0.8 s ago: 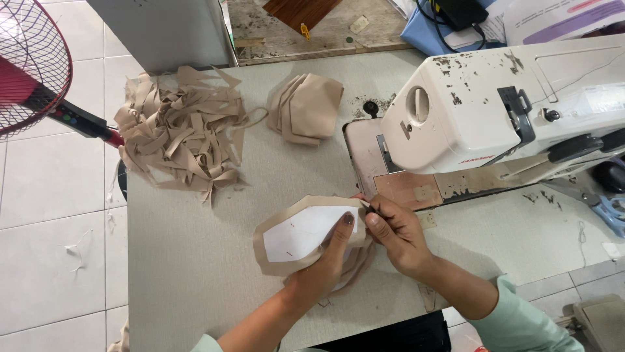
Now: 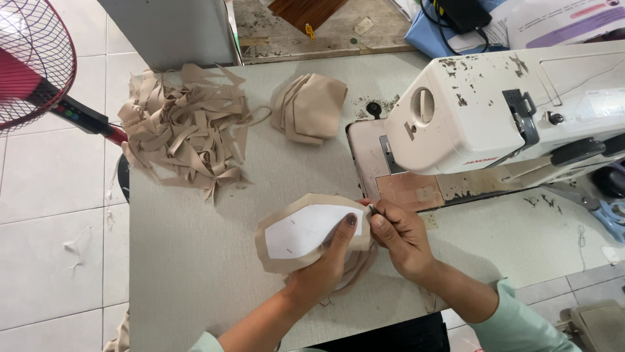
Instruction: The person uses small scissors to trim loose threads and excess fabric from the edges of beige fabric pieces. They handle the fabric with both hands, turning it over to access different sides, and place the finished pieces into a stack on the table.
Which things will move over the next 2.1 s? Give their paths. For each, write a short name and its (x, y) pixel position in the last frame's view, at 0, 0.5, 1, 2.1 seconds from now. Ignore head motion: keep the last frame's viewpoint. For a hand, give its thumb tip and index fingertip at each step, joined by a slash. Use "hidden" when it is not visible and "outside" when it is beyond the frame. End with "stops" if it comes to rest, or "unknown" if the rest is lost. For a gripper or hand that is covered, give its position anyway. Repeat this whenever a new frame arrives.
left hand: (355, 224)/(364, 208) (352, 222)/(360, 205) (356, 225)/(366, 209) (351, 225)/(348, 211)
right hand: (377, 225)/(363, 226) (375, 226)/(379, 240) (377, 225)/(376, 237) (379, 218)/(383, 238)

